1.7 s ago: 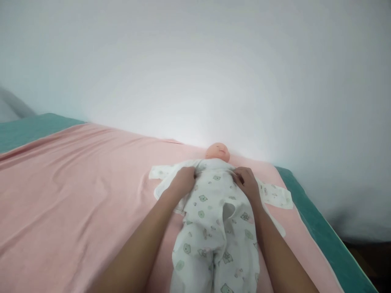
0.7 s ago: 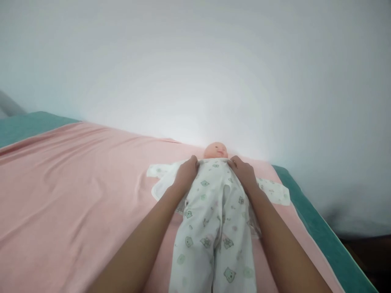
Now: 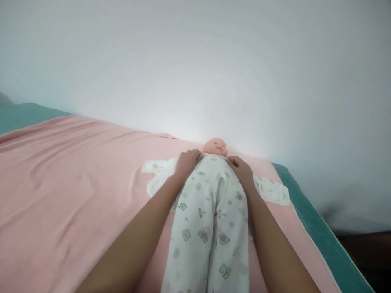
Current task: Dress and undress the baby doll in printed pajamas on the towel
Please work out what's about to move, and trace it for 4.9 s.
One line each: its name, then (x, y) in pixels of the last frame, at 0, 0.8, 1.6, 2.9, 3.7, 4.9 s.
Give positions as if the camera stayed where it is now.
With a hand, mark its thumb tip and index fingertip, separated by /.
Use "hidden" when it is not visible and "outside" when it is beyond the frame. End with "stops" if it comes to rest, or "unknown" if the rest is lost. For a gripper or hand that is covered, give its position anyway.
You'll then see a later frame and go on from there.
left hand: (202, 156)/(200, 158) (199, 159)/(206, 154) (193, 178)/(193, 177) (179, 161)/(182, 156) (190, 176)/(193, 171) (192, 177)/(193, 175)
right hand: (226, 160)/(225, 161) (232, 169)/(226, 164) (236, 188)/(231, 183) (256, 182)/(249, 171) (234, 186)/(231, 183) (234, 189)/(229, 183)

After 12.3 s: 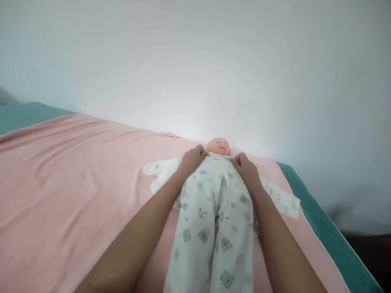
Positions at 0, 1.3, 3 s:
left hand: (207, 153)/(204, 155) (198, 170)/(203, 156) (198, 162)/(199, 151)
right hand: (231, 159)/(236, 164) (231, 180)/(231, 166) (232, 178)/(237, 164)

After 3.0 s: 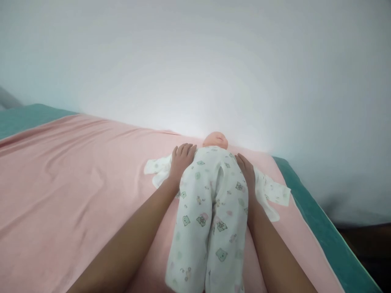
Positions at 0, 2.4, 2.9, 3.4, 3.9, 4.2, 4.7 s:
printed pajama pants: (211, 208) (214, 210) (217, 212) (215, 228) (213, 253) (215, 242) (218, 231)
left hand: (196, 157)/(197, 146) (190, 193)/(192, 182) (179, 272)/(181, 263) outside outside outside outside
right hand: (227, 170)/(232, 157) (236, 199)/(244, 177) (213, 291)/(201, 270) (208, 291)/(199, 289) outside outside outside

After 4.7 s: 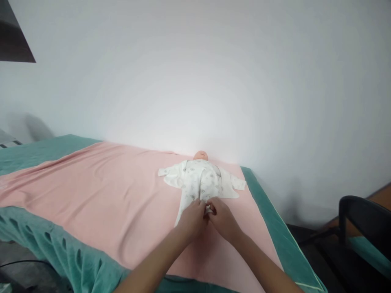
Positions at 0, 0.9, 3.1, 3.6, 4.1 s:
printed pajama pants: (200, 187) (199, 195) hidden (197, 198) (197, 198)
left hand: (204, 215)/(206, 213) (191, 229)/(194, 235) unknown
right hand: (214, 213)/(209, 211) (214, 233)/(211, 232) unknown

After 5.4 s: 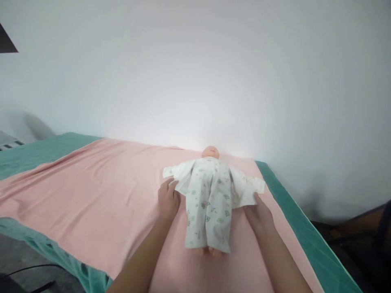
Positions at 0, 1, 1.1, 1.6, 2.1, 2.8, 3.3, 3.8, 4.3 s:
printed long-sleeved pajama top: (211, 173) (211, 175) (211, 175) (209, 176) (211, 177) (212, 182) (214, 182) (213, 176) (211, 177)
left hand: (172, 190)/(179, 181) (173, 191)/(175, 180) (173, 191)/(176, 180) (171, 183)/(173, 176) (202, 179)/(211, 178) (202, 155)/(203, 159) (210, 151)/(211, 152) (220, 182)/(216, 175) (206, 183)/(211, 183)
right hand: (255, 189)/(250, 185) (233, 177)/(231, 174) (229, 170)/(228, 167) (221, 159)/(218, 160) (223, 162)/(217, 159) (218, 156)/(214, 155) stops

